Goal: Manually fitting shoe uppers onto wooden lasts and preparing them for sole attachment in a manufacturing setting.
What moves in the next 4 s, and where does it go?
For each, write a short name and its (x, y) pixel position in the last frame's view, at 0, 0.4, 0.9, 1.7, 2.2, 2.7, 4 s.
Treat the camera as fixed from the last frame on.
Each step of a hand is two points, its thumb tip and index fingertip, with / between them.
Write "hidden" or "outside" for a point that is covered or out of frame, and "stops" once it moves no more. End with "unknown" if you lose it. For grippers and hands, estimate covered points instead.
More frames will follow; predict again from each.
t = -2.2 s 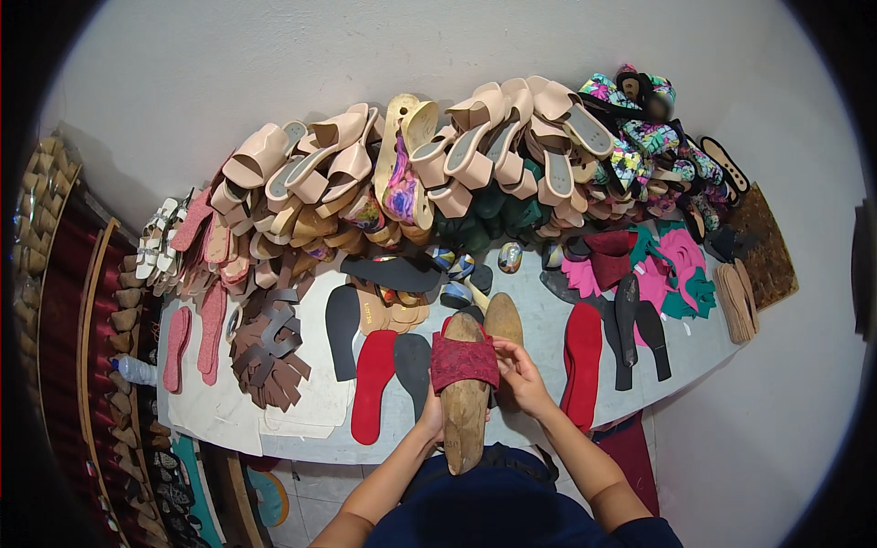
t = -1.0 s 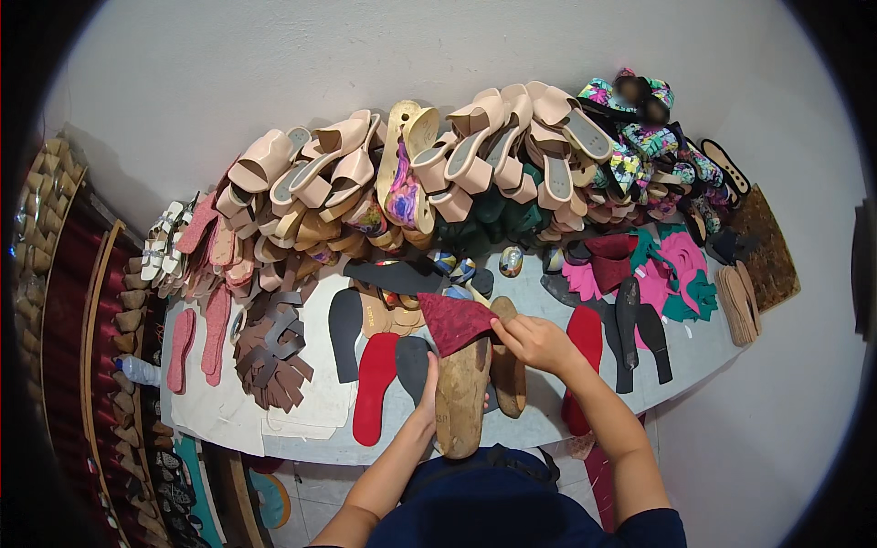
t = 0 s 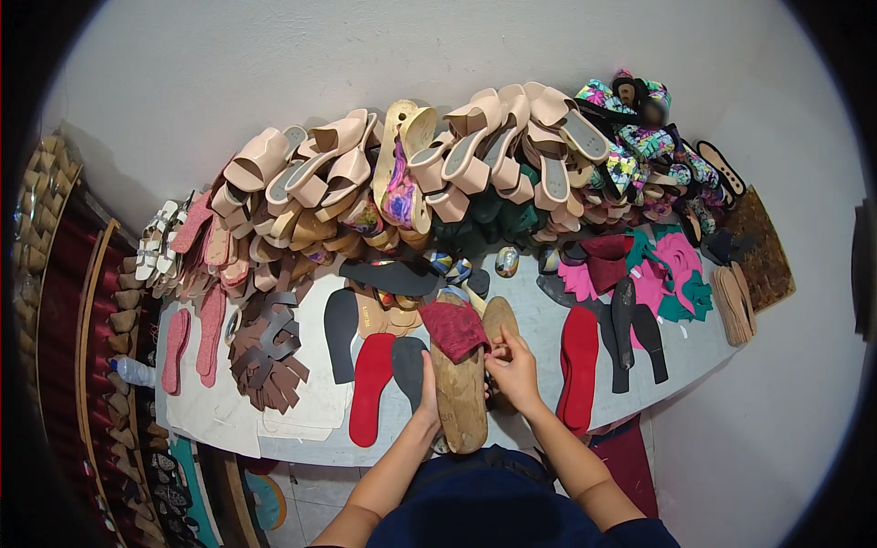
wooden shoe last: (459, 378) (462, 379) (463, 376) (455, 376) (460, 373) (460, 374) (468, 396)
maroon patterned sandal upper: (454, 329) (478, 345) (483, 341) (484, 344) (528, 331) (491, 365) (488, 372)
left hand: (419, 351)/(479, 360) (426, 354)/(480, 364) (427, 351)/(481, 361) (417, 349)/(471, 351) (423, 347)/(478, 356) (427, 349)/(467, 346) (447, 367)/(481, 369)
right hand: (490, 351)/(497, 334) (486, 354)/(489, 347) (494, 350)/(500, 350) (488, 348)/(501, 350) (500, 344)/(503, 332) (485, 356)/(491, 336) (491, 394)/(500, 347)

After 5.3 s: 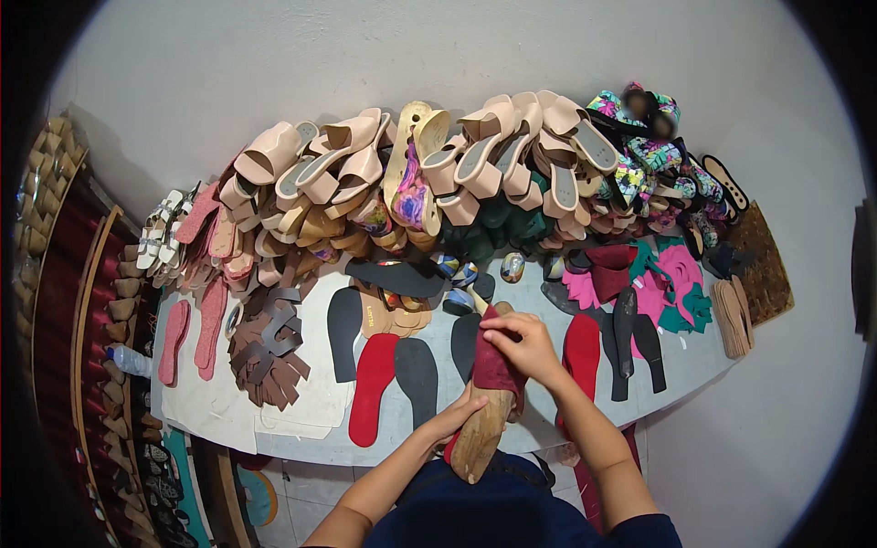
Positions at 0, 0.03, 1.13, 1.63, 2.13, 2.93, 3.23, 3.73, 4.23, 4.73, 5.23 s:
wooden shoe last: (488, 404) (488, 403) (499, 405) (499, 403) (495, 403) (473, 395) (466, 392) (475, 396) (470, 398) stops
maroon patterned sandal upper: (496, 364) (496, 361) (510, 373) (508, 371) (504, 368) (472, 352) (466, 352) (477, 350) (474, 355) stops
left hand: (488, 398)/(488, 377) (487, 397)/(489, 377) (498, 392)/(495, 374) (496, 392)/(492, 375) (490, 390)/(492, 377) (458, 380)/(466, 369) (444, 376)/(476, 375) (448, 375)/(497, 389) (428, 373)/(492, 386) (435, 373)/(490, 386) (436, 372)/(483, 384)
right hand: (489, 336)/(486, 325) (492, 331)/(489, 320) (484, 340)/(492, 337) (475, 346)/(487, 341) (474, 344)/(487, 342) (503, 317)/(503, 314) (503, 333)/(503, 331) (514, 331)/(507, 323) (510, 337)/(499, 331) (501, 346)/(486, 342) (501, 332)/(507, 312)

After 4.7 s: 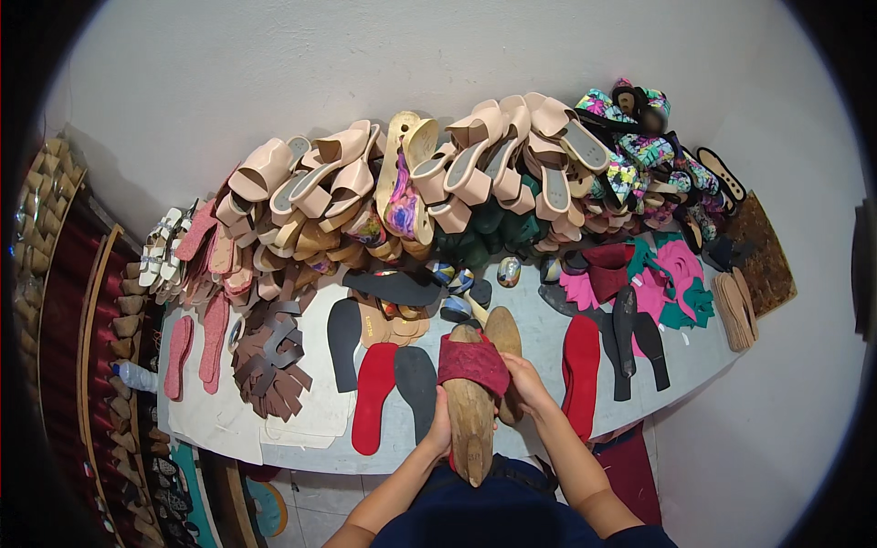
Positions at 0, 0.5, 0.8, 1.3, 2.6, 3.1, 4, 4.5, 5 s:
maroon patterned sandal upper: (473, 363) (469, 367) (470, 383) (430, 379) (448, 364) (457, 362) (468, 365) (459, 368) (457, 371)
right hand: (500, 355)/(485, 352) (498, 342)/(504, 321) (443, 355)/(442, 339) (429, 346)/(420, 343) (477, 380)/(443, 362) (483, 384)/(462, 351) (502, 350)/(486, 344) (495, 353)/(465, 360) (494, 365)/(470, 372)

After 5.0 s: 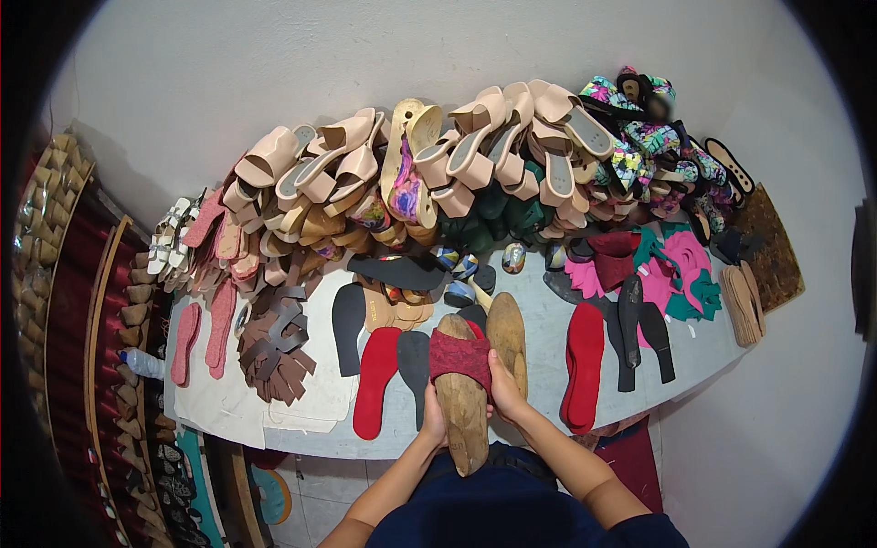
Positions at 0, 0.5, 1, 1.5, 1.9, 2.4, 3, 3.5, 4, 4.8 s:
left hand: (432, 376)/(479, 384) (437, 374)/(483, 381) (442, 373)/(487, 381) (437, 374)/(481, 379) (436, 375)/(477, 377) (435, 374)/(465, 369) (439, 372)/(458, 365) (443, 375)/(454, 368) (447, 372)/(454, 366) (426, 350)/(432, 346)
right hand: (496, 350)/(472, 358) (503, 338)/(473, 344) (514, 334)/(476, 333) (503, 337)/(483, 337) (499, 353)/(489, 349) (478, 382)/(484, 346) (488, 385)/(492, 351) (485, 388)/(487, 353) (487, 385)/(492, 352) (476, 363)/(472, 347)

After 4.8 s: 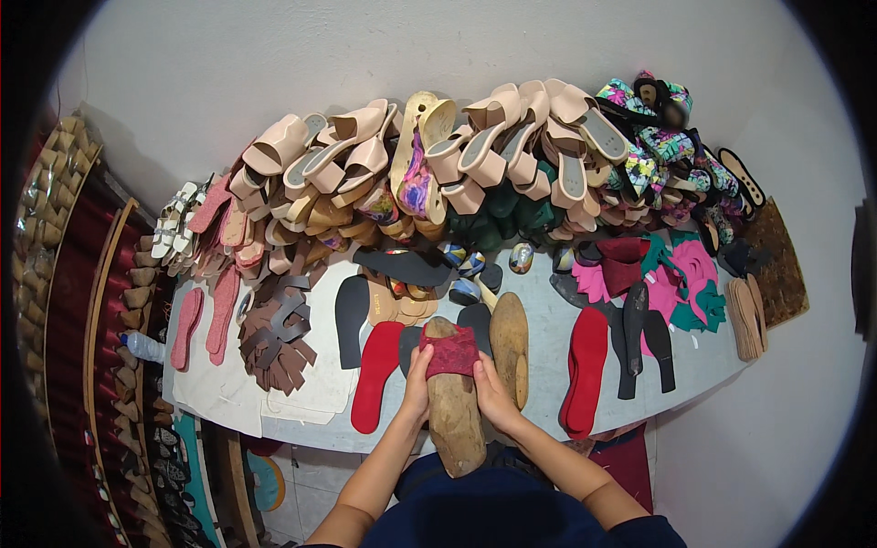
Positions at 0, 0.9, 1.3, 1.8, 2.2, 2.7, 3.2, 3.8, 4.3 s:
wooden shoe last: (452, 397) (462, 398) (453, 399) (460, 396) (469, 392) stops
maroon patterned sandal upper: (448, 355) (463, 358) (450, 359) (452, 353) (465, 350) stops
left hand: (428, 347)/(434, 343) (440, 348)/(444, 344) (428, 351)/(433, 346) (435, 346)/(436, 346) (445, 341)/(446, 344) (444, 327)/(438, 326) (448, 334)/(447, 329) (434, 337)/(455, 336) (437, 340)/(468, 338)
right hand: (478, 362)/(475, 347) (467, 336)/(448, 341) (468, 326)/(457, 336) (472, 341)/(465, 339) (481, 334)/(466, 334) stops

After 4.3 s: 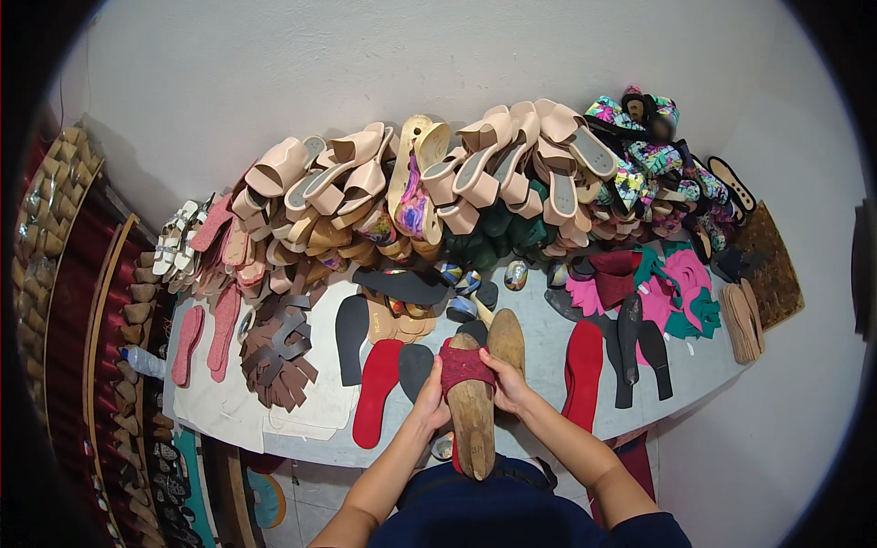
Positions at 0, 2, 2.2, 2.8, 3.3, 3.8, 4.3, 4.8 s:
wooden shoe last: (469, 406) (553, 338) (544, 345) stops
maroon patterned sandal upper: (466, 367) (420, 323) (430, 326) (459, 327) (476, 316) (460, 330) (465, 312) (433, 325)
red insole: (456, 455) (442, 362) (448, 363) (472, 366) (478, 363) (458, 373) (459, 359) (428, 368)
left hand: (436, 356)/(466, 354) (381, 316)/(428, 305) (387, 316)/(438, 305) (416, 318)/(462, 311) (461, 353)/(457, 341) (445, 359)/(450, 353) (459, 380)/(448, 357) (424, 389)/(426, 373)
right hand: (485, 350)/(467, 354) (550, 372)/(565, 333) (543, 380)/(558, 341) (481, 361)/(481, 346) (489, 356)/(485, 350) (468, 361)/(464, 357) (470, 353)/(466, 345) (438, 364)/(449, 348)

